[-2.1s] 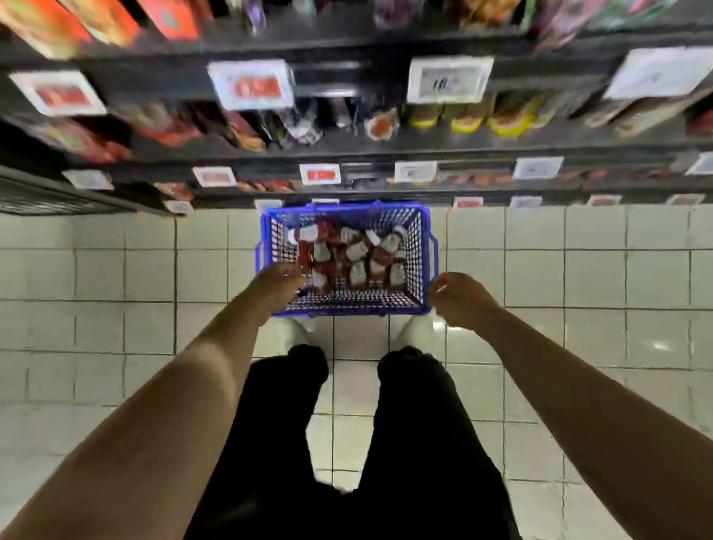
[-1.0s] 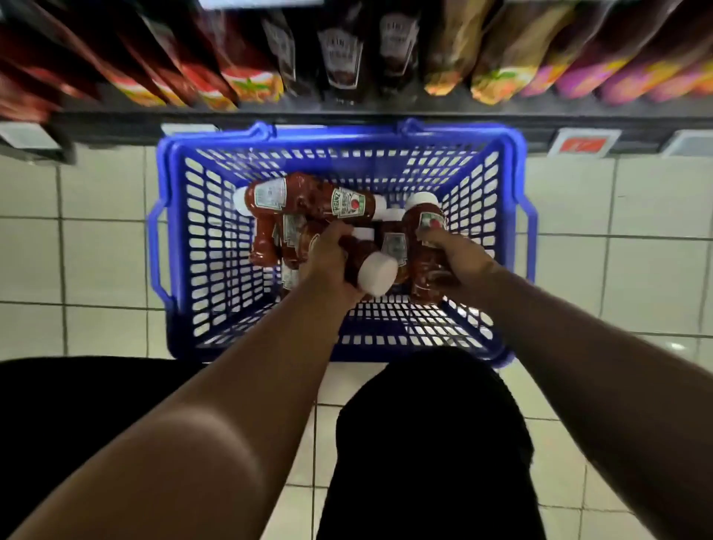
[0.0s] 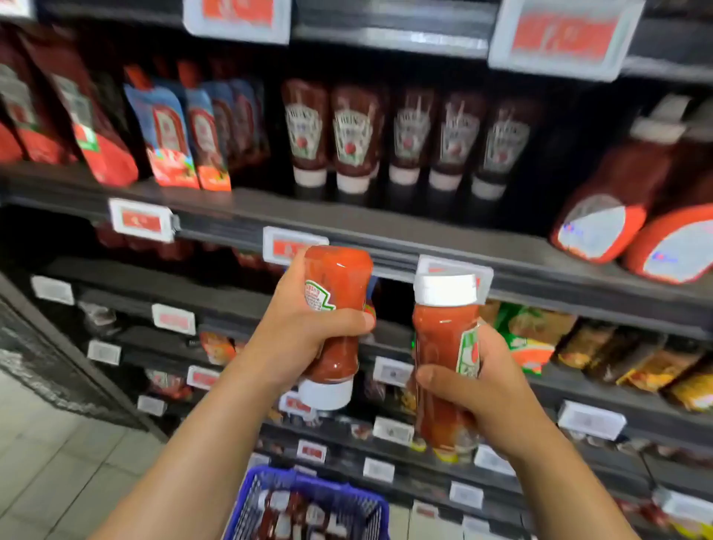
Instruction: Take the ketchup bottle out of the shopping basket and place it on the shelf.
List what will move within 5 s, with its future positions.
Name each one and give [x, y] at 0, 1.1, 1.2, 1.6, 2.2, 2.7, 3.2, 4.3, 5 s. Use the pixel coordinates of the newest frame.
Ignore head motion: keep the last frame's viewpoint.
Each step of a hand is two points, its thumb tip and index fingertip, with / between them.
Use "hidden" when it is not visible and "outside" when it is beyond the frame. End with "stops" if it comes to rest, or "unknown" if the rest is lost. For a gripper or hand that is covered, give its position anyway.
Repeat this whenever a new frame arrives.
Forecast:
Heinz ketchup bottle with white cap: [333, 325] [33, 6] [71, 11] outside [416, 70] [409, 91] [408, 82] [404, 112] [367, 96]
Heinz ketchup bottle with white cap: [447, 359] [341, 196] [337, 196] [308, 143] stops
left hand: [370, 328]/[355, 268] [302, 168]/[295, 135] [305, 165]/[300, 138] [359, 125]/[353, 137] [493, 145]/[471, 118] [466, 144]/[429, 102] [444, 139]/[443, 121] [353, 155]/[359, 74] [317, 133]/[300, 90]
right hand: [416, 376]/[426, 339] [329, 226]/[357, 204] [322, 226]/[352, 206] [357, 137]/[348, 127] [425, 202]/[462, 152] [404, 183]/[427, 155] [413, 196]/[432, 153] [402, 197]/[446, 162] [414, 184]/[429, 177]

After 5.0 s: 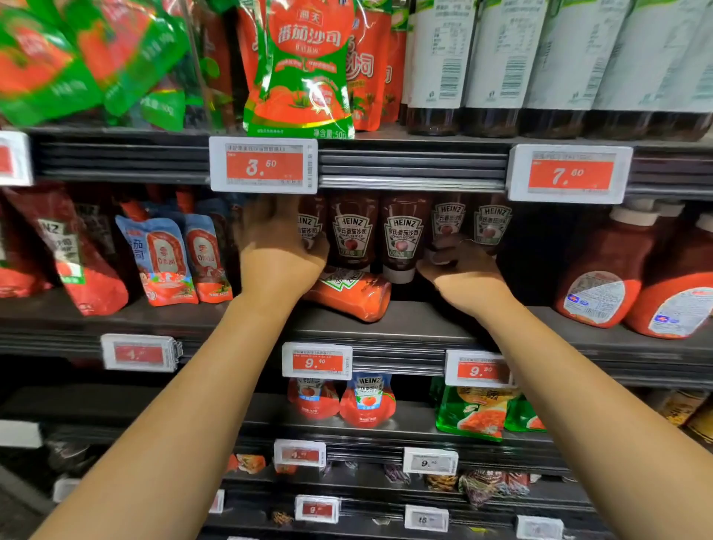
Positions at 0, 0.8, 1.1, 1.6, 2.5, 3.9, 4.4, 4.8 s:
Heinz ketchup bottle with white cap: [341, 292] [381, 281] [401, 267] [417, 265] [460, 243] [450, 237] [447, 243] [447, 243]
left hand: [320, 234]/[298, 195] [370, 293]/[366, 273] [395, 288]/[392, 259] [429, 295]/[397, 287] [346, 253]/[267, 212] [335, 255]/[280, 217] [301, 296]/[299, 282] [304, 466]/[312, 444]
right hand: [416, 265]/[427, 254] [411, 311]/[410, 245] [425, 265]/[437, 203] [403, 278]/[433, 229] [455, 250]/[475, 229] [435, 260]/[462, 237] [463, 311]/[455, 304] [459, 449]/[456, 421]

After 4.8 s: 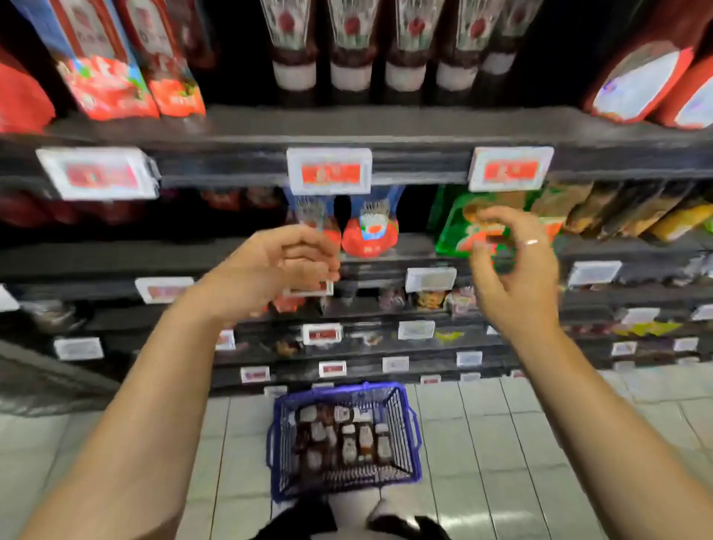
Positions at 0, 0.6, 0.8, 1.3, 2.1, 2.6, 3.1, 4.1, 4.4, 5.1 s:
Heinz ketchup bottle with white cap: hidden hidden hidden [323, 433] [334, 450] [367, 392] [390, 255] outside outside outside
Heinz ketchup bottle with white cap: [365, 439] [365, 439] [365, 439] [364, 431] [371, 451] [439, 429] [565, 266] [311, 67] [378, 15] [378, 15]
left hand: [330, 271]/[333, 253] [329, 465]/[329, 466] [323, 471]/[324, 472] [336, 436]/[306, 430] [347, 469]/[329, 465] [368, 432]/[369, 399] [377, 303]/[371, 232] [271, 109]/[262, 32] [371, 101]/[373, 10] [604, 14]/[533, 38]
right hand: [481, 244]/[478, 220] [432, 498]/[427, 490] [407, 479]/[406, 478] [360, 440]/[370, 422] [368, 446]/[381, 443] [447, 452]/[424, 440] [527, 308]/[501, 241] [292, 97]/[315, 88] [435, 5]/[426, 27] [594, 13]/[561, 19]

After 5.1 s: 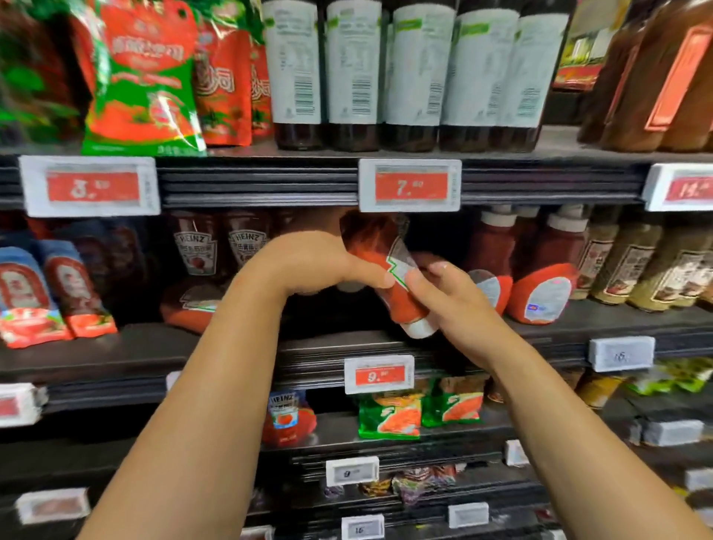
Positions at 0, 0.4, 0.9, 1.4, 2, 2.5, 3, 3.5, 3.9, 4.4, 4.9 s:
Heinz ketchup bottle with white cap: [390, 273] [396, 271] [402, 269] [404, 262] [408, 252] [403, 243] [395, 246] stops
Heinz ketchup bottle with white cap: [200, 306] [200, 306] [200, 306] [200, 306] [200, 306] [200, 306] [200, 306] [186, 318] [141, 303] [139, 275] [152, 281]
left hand: [396, 284]/[361, 291] [423, 274]/[398, 272] [437, 260]/[412, 250] [406, 244]/[415, 203] [351, 238]/[346, 190] [348, 253]/[349, 191] [293, 244]/[287, 221] [188, 297]/[167, 306] [159, 285]/[138, 263] [173, 276]/[142, 219] [160, 311]/[167, 276]
right hand: [401, 274]/[393, 268] [380, 297]/[393, 286] [376, 296]/[400, 276] [383, 286]/[406, 257] [388, 275]/[414, 248] [386, 263]/[412, 241] [382, 278]/[402, 260] [192, 346]/[240, 292] [159, 356]/[211, 288] [136, 325]/[191, 284] [163, 322]/[191, 302]

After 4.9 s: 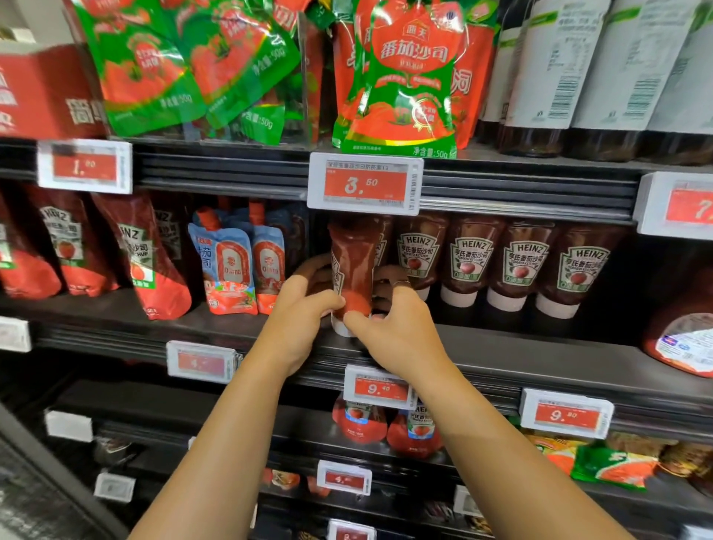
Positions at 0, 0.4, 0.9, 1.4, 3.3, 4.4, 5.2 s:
Heinz ketchup bottle with white cap: hidden hidden hidden hidden outside outside [350, 456]
left hand: [341, 302]/[348, 269] [363, 306]/[343, 278] [368, 295]/[349, 269] [333, 313]/[325, 289] outside outside [383, 538]/[369, 442]
right hand: [343, 313]/[362, 297] [342, 318]/[368, 290] [353, 311]/[373, 290] [392, 337]/[406, 314] outside outside [454, 531]/[506, 469]

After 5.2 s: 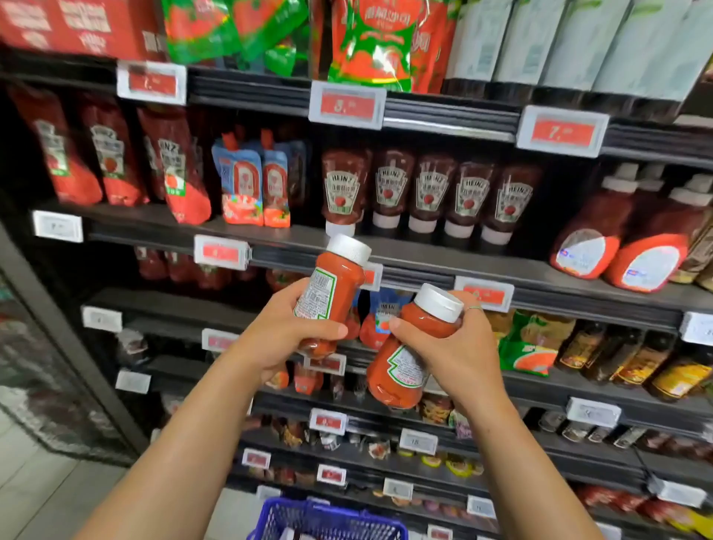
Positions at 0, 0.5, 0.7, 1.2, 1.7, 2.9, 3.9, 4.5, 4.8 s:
Heinz ketchup bottle with white cap: [329, 295] [326, 228] [365, 222] [407, 209] [393, 204] [402, 207] [403, 207] [399, 201] [396, 198]
Heinz ketchup bottle with white cap: [412, 347] [477, 239] [487, 239] stops
left hand: [347, 335]/[342, 294] [333, 263]/[339, 229] [374, 259]/[372, 228] [421, 233]/[409, 220] [417, 182]/[401, 191] [396, 221]/[388, 217] [412, 231]/[395, 217] [366, 220]/[322, 200] [351, 221]/[323, 204]
right hand: [390, 325]/[427, 300] [486, 199]/[510, 222] [502, 210]/[506, 231] [442, 215]/[454, 168] [387, 231]/[396, 200] [409, 222]/[415, 208] [407, 222]/[417, 206] [374, 223]/[406, 221] [371, 225]/[399, 228]

